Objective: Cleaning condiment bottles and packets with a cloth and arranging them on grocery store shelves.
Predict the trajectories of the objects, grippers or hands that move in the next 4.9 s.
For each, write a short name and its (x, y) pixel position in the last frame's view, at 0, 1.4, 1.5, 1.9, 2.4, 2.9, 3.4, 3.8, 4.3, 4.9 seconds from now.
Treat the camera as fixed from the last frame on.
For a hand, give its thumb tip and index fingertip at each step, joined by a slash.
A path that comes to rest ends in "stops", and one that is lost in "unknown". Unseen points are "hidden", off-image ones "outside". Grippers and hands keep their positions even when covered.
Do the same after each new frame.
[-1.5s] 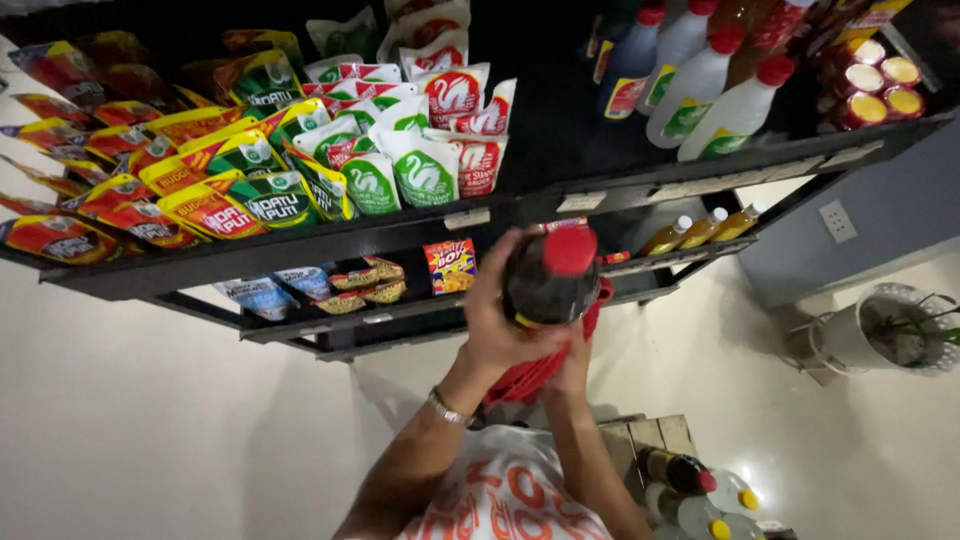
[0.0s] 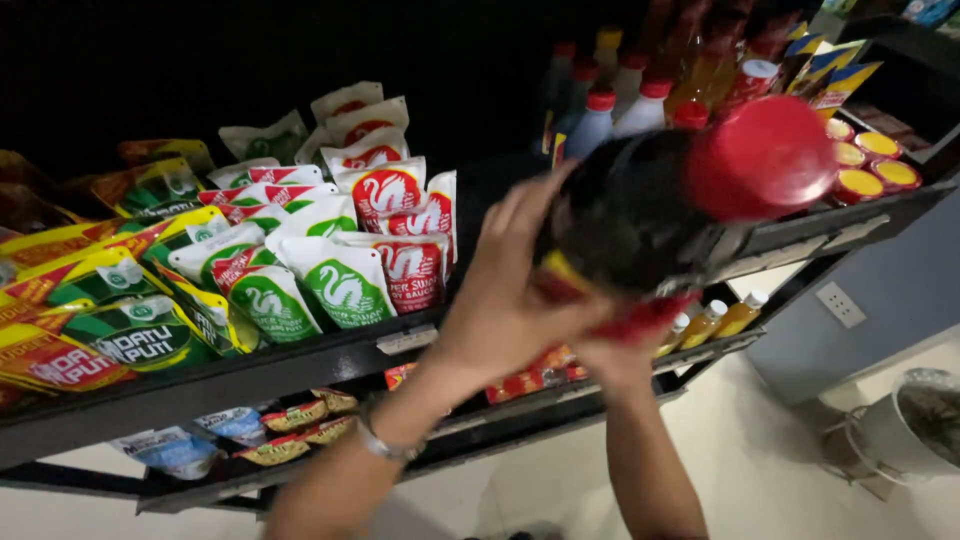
dark soy sauce bottle with red cap: (660, 213) (517, 114) (521, 112) (501, 104) (514, 80) (512, 74) hidden hidden hidden hidden
red cloth: (638, 318) (603, 300) (605, 287) (594, 261) (589, 252) (579, 251) (619, 211) outside outside outside
left hand: (607, 307)/(565, 160) (553, 135)/(494, 121) (554, 148)/(481, 122) (524, 169)/(477, 130) (532, 141)/(496, 151) (526, 136)/(501, 155) (600, 199)/(580, 174) outside outside outside
right hand: (558, 319)/(650, 242) (576, 249)/(575, 208) (542, 248)/(541, 228) (508, 231)/(514, 212) (514, 205)/(521, 180) (504, 199)/(518, 163) (608, 235)/(664, 178) outside outside outside

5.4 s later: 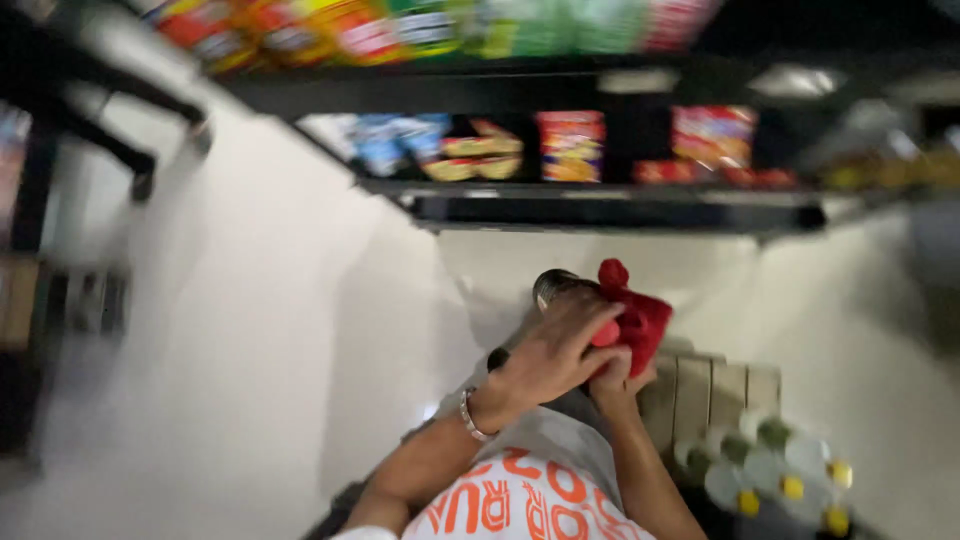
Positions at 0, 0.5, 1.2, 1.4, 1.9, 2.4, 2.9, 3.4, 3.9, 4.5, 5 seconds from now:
dark soy sauce bottle with red cap: (573, 307) (450, 308) (593, 338) (584, 350) (580, 347) (562, 389) (542, 404) (509, 427) (534, 400) (519, 364) (565, 387)
red cloth: (633, 322) (534, 265) (614, 373) (615, 410) (604, 398) (607, 348) (575, 353) (541, 394) (585, 346) (545, 368) (614, 388)
left hand: (622, 354)/(618, 305) (504, 328)/(503, 293) (565, 353)/(550, 383) (586, 355)/(566, 376) (569, 334)/(552, 361) (614, 329)/(579, 342) (549, 364)/(525, 381) (502, 333)/(484, 360) (571, 396)/(529, 382) (515, 320)/(490, 342) (584, 354)/(551, 369)
right hand: (621, 345)/(622, 316) (516, 342)/(519, 275) (582, 386)/(551, 312) (584, 366)/(559, 343) (603, 345)/(554, 299) (584, 365)/(557, 291) (560, 388)/(527, 327) (511, 419)/(515, 328) (586, 372)/(538, 306) (491, 401)/(521, 313) (568, 343)/(547, 262)

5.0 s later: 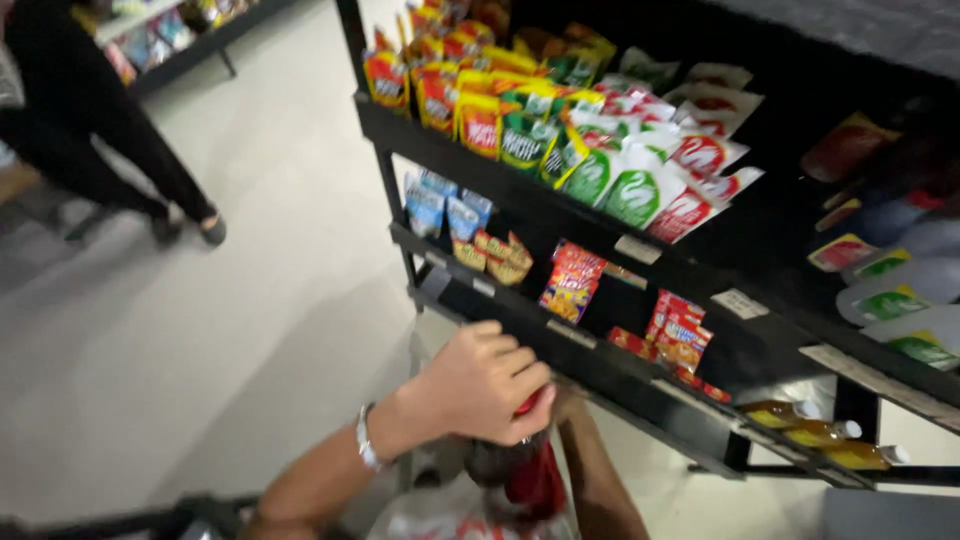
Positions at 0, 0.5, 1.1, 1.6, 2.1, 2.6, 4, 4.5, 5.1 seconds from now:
dark soy sauce bottle with red cap: (502, 447) (547, 439) (556, 384) (521, 363) (535, 349) (554, 309) (693, 311) (889, 239) (848, 188)
red cloth: (535, 480) (593, 451) (609, 480) (580, 435) (563, 414) (522, 435) (674, 405) (785, 342) (788, 322)
left hand: (547, 390)/(519, 390) (578, 367)/(569, 360) (574, 269)/(553, 246) (531, 269)/(526, 235) (561, 328)/(525, 260) (595, 332)/(557, 236) (688, 361)/(694, 343) (831, 276)/(835, 193) (827, 235)/(812, 170)
right hand: (516, 422)/(529, 351) (560, 365)/(560, 311) (565, 419)/(529, 387) (545, 380)/(520, 360) (570, 342)/(561, 324) (555, 390)/(546, 371) (671, 399)/(703, 397) (787, 296)/(829, 280) (810, 240)/(827, 250)

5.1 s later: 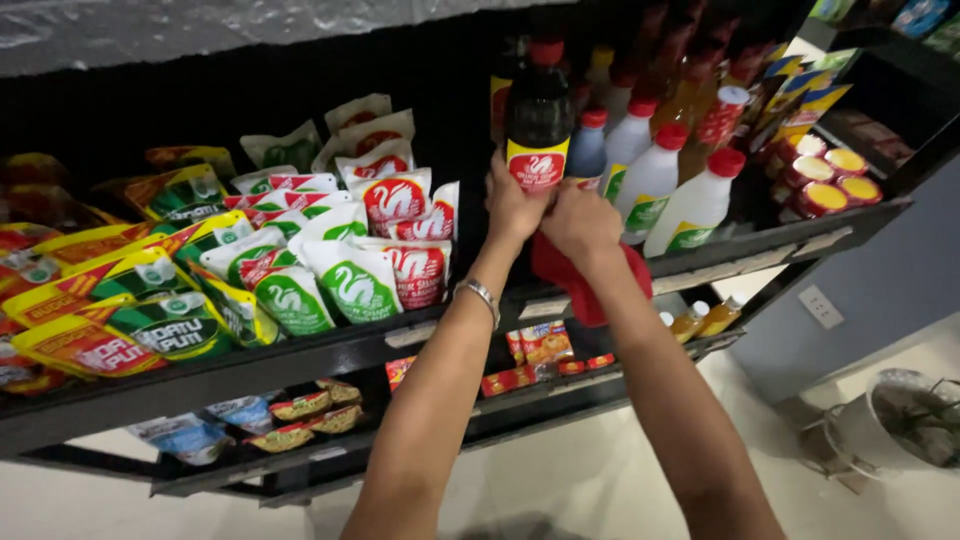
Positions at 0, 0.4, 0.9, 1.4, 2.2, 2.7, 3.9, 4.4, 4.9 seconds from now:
dark soy sauce bottle with red cap: (537, 138) (538, 132) (533, 123) (531, 124) (530, 253) hidden hidden hidden hidden
red cloth: (593, 280) (596, 276) (608, 283) (600, 282) outside outside outside outside outside
left hand: (558, 186)/(501, 139) (552, 189)/(501, 139) (551, 189)/(489, 149) (545, 187)/(488, 148) outside/(347, 539) outside outside outside outside
right hand: (549, 200)/(569, 197) (547, 213)/(555, 213) (537, 239)/(541, 223) (535, 239)/(528, 224) outside outside outside outside outside

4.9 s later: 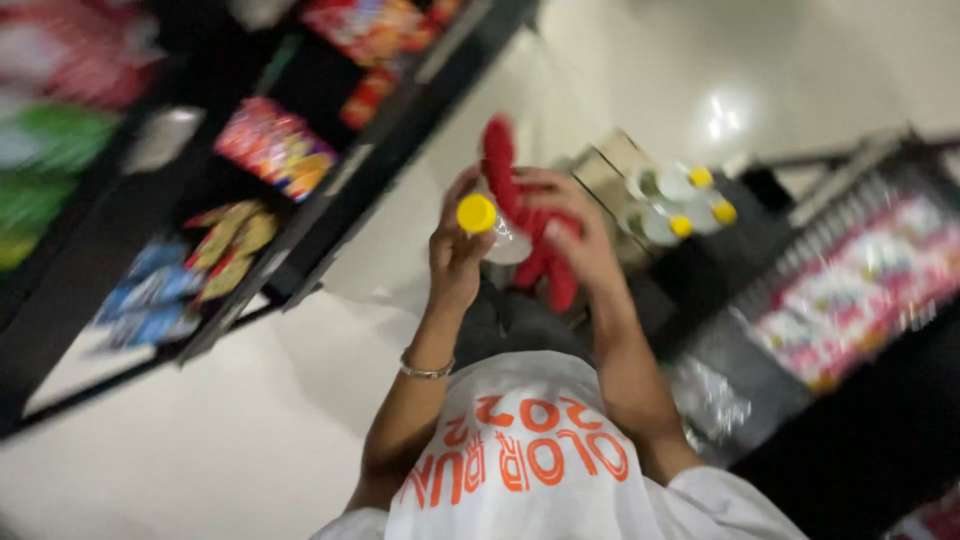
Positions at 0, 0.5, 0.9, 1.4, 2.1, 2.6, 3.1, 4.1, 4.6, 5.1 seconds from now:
red cloth: (537, 228) (339, 343) (196, 530) outside outside outside outside outside outside (313, 534)
clear vinegar bottle with yellow cap: (498, 233) (320, 390) outside outside outside outside outside outside outside (95, 539)
left hand: (499, 237)/(490, 190) (367, 358)/(308, 349) (208, 538)/outside outside outside outside outside outside outside outside/(105, 439)
right hand: (546, 229)/(523, 205) (352, 349)/(333, 309) (204, 532)/(170, 515) outside outside outside outside/(109, 533) outside outside (256, 503)/(239, 429)

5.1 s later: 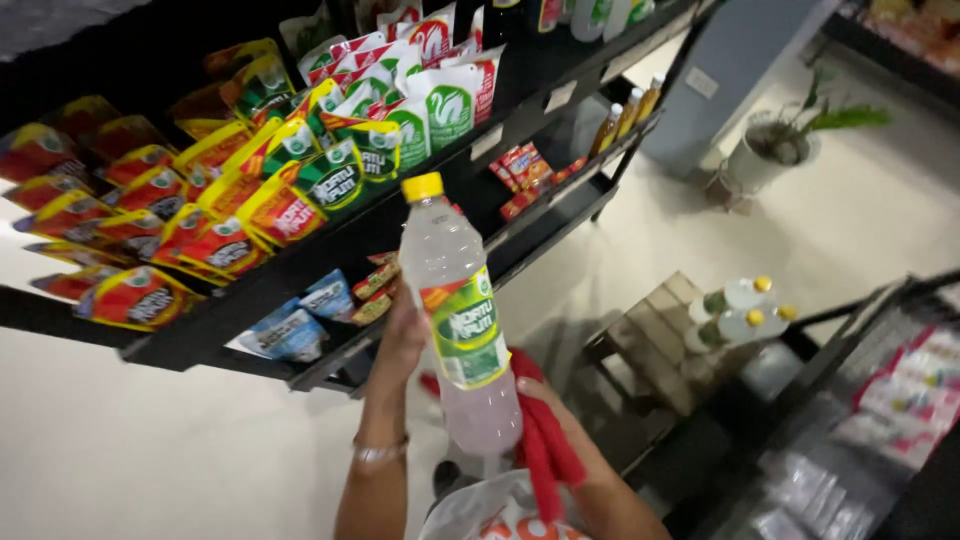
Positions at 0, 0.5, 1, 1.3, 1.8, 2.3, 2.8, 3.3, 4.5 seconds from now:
red cloth: (545, 442) (572, 244) (480, 202) (505, 169) (535, 145) (575, 200) (550, 159) (596, 196) (566, 210)
clear vinegar bottle with yellow cap: (458, 322) (526, 291) (536, 237) (564, 178) (573, 127) (576, 93) (623, 27) outside outside
left hand: (418, 322)/(466, 268) (521, 313)/(508, 265) (556, 268)/(518, 207) (585, 200)/(539, 167) (543, 159)/(513, 132) (574, 180)/(527, 150) (572, 160)/(506, 130) (599, 191)/(588, 173) (583, 199)/(571, 189)
right hand: (520, 379)/(482, 345) (578, 228)/(565, 197) (586, 228)/(584, 212) (578, 228)/(581, 151) (578, 178)/(578, 120) (572, 151)/(581, 86) (593, 92)/(605, 32) (484, 21)/outside (442, 39)/(452, 35)

